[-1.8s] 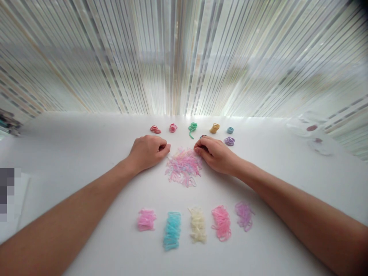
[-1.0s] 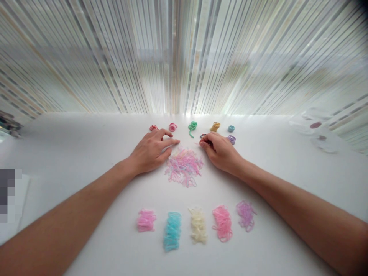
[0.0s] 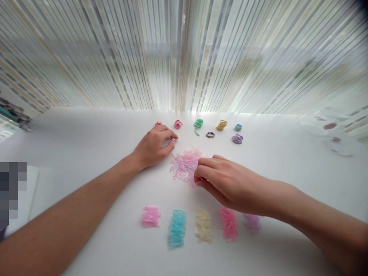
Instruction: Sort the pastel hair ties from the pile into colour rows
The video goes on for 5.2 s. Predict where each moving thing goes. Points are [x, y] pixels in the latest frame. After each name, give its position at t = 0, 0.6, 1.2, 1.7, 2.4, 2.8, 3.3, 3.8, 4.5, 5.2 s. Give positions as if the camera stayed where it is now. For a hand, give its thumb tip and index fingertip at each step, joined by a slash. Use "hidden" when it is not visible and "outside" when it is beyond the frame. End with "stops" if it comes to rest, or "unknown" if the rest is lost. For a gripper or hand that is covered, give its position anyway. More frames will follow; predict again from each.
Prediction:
pink hair tie: hidden hidden [204, 167] [212, 166] [215, 176] [215, 178] [216, 179] [217, 180] [222, 180] [231, 208]
left hand: [172, 141]/[177, 141] [180, 149]/[181, 142] [183, 178]/[191, 138] [177, 136]/[177, 134] [171, 140]/[165, 144] stops
right hand: [200, 179]/[202, 188] [203, 172]/[204, 179] [210, 165]/[211, 174] [219, 163]/[224, 172] [226, 177]/[225, 175] [222, 175]/[223, 178] [222, 175]/[223, 179] [224, 177]/[226, 181] [225, 177]/[229, 183] [239, 204]/[243, 216]

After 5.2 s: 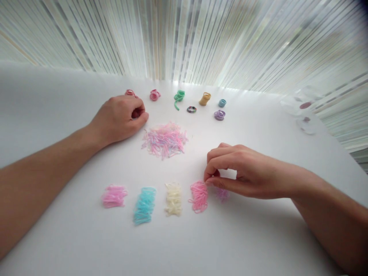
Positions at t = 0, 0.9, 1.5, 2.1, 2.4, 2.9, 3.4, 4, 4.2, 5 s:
lilac hair tie: hidden hidden hidden hidden hidden [185, 140] [193, 142] [207, 136] [229, 150] [230, 186]
right hand: [210, 179]/[212, 190] [209, 141]/[213, 148] [207, 140]/[210, 146] [203, 138]/[202, 140] [191, 137]/[190, 138] [190, 140]/[189, 143] [199, 140]/[201, 143] [211, 137]/[214, 140] [228, 152]/[231, 151] [235, 190]/[234, 192]

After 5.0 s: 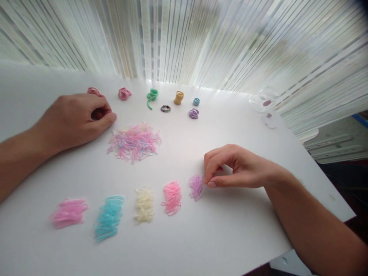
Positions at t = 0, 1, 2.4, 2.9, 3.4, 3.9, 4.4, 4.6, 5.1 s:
lilac hair tie: hidden hidden hidden hidden [160, 142] [165, 140] [173, 141] [174, 142] [179, 146]
lilac hair tie: hidden hidden hidden hidden hidden [165, 138] [173, 138] [173, 136] [176, 136]
right hand: [206, 188]/[206, 190] [204, 160]/[204, 162] [164, 143]/[165, 143] [165, 141]/[163, 145] [165, 142]/[164, 144] [169, 140]/[169, 145] [173, 141]/[181, 146] [171, 142]/[183, 147] [179, 146]/[187, 149]

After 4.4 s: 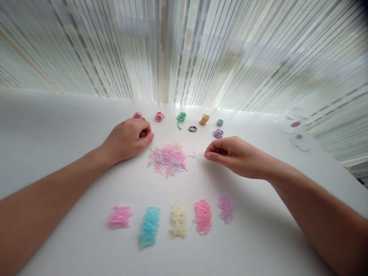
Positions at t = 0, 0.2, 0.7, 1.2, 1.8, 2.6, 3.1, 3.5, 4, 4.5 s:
lilac hair tie: [201, 158] [202, 159] [206, 163] [207, 164] [209, 164] [236, 208] [235, 222] [234, 219] [235, 219] [232, 220]
right hand: [203, 158]/[208, 163] [203, 160]/[211, 164] [209, 163]/[213, 166] [214, 168]/[213, 167] [212, 165]/[215, 167] [239, 211]/[246, 214] [244, 225]/[249, 232] [243, 219]/[248, 228] [243, 216]/[245, 219] [244, 225]/[242, 224]

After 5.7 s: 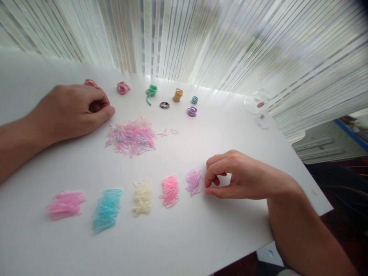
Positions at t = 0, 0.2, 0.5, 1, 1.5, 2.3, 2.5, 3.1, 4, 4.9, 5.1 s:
lilac hair tie: [174, 131] [174, 131] [174, 131] [174, 131] [174, 131] [175, 133] [175, 132] [175, 134] [184, 143] [198, 176] [198, 177]
right hand: [208, 189]/[209, 195] [208, 190]/[208, 196] [205, 193]/[212, 196] [201, 151]/[207, 156] [182, 133]/[183, 131] [178, 134]/[178, 136] [178, 134]/[178, 135] [179, 134]/[178, 136] [187, 145]/[188, 147] [202, 174]/[200, 180] [202, 176]/[200, 182]

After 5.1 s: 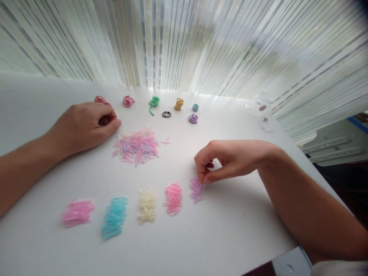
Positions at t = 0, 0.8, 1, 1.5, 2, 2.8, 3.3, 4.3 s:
right hand: [205, 182]/[204, 189] [202, 170]/[201, 173] [189, 150]/[198, 149] [185, 140]/[189, 143] [185, 142]/[189, 145] [159, 139]/[163, 139] [159, 145]/[160, 147] [159, 141]/[165, 142]

